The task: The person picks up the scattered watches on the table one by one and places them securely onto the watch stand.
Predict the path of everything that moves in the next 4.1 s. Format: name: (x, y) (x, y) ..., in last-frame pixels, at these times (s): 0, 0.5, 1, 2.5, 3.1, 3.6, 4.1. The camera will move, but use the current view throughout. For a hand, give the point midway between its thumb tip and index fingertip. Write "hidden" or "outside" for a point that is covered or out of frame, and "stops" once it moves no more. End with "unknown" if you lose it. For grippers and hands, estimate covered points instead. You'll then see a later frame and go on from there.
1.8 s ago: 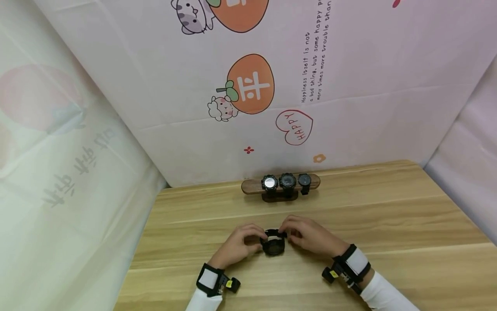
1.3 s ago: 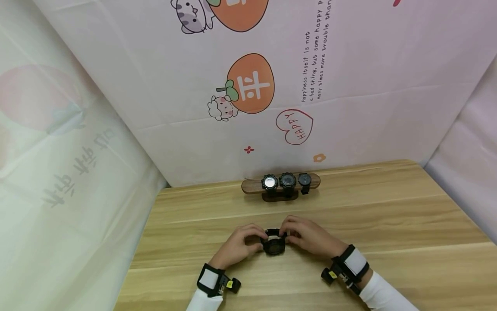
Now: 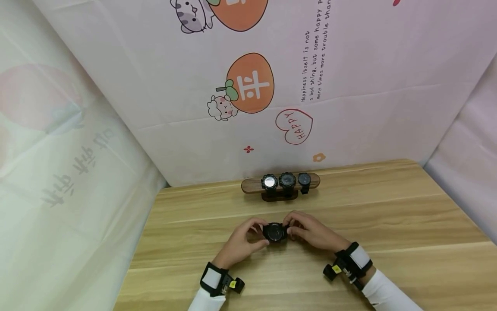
black digital wristwatch: (274, 232) (275, 229) (275, 226) (278, 222) stops
left hand: (273, 233) (276, 229) (275, 227) (274, 222) (276, 225) (280, 224) (281, 225)
right hand: (290, 228) (291, 226) (289, 223) stops

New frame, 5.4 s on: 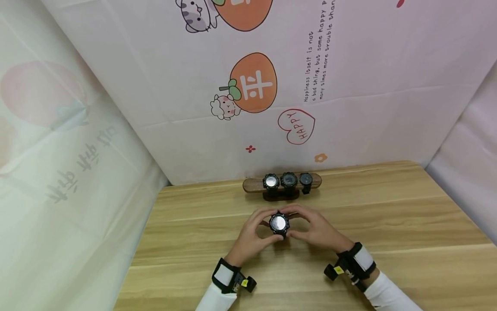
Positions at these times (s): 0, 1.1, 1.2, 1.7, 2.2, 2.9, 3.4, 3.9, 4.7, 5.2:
black digital wristwatch: (279, 224) (276, 223) (276, 223) (272, 222) (262, 216) (252, 208) (248, 203) (243, 200) (241, 198) (241, 195)
left hand: (284, 224) (282, 223) (282, 223) (279, 223) (268, 216) (258, 208) (253, 203) (249, 201) (247, 197) (246, 194)
right hand: (289, 223) (314, 185) (316, 182) stops

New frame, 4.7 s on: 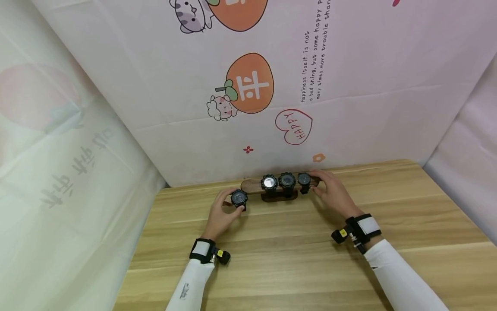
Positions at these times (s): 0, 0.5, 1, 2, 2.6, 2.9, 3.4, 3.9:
black digital wristwatch: (239, 199) (238, 196) (238, 194) (239, 190) (240, 188) (241, 187) (245, 186) (248, 186)
left hand: (245, 198) (244, 195) (244, 194) (245, 189) (246, 188) (246, 187) (251, 186) (253, 185)

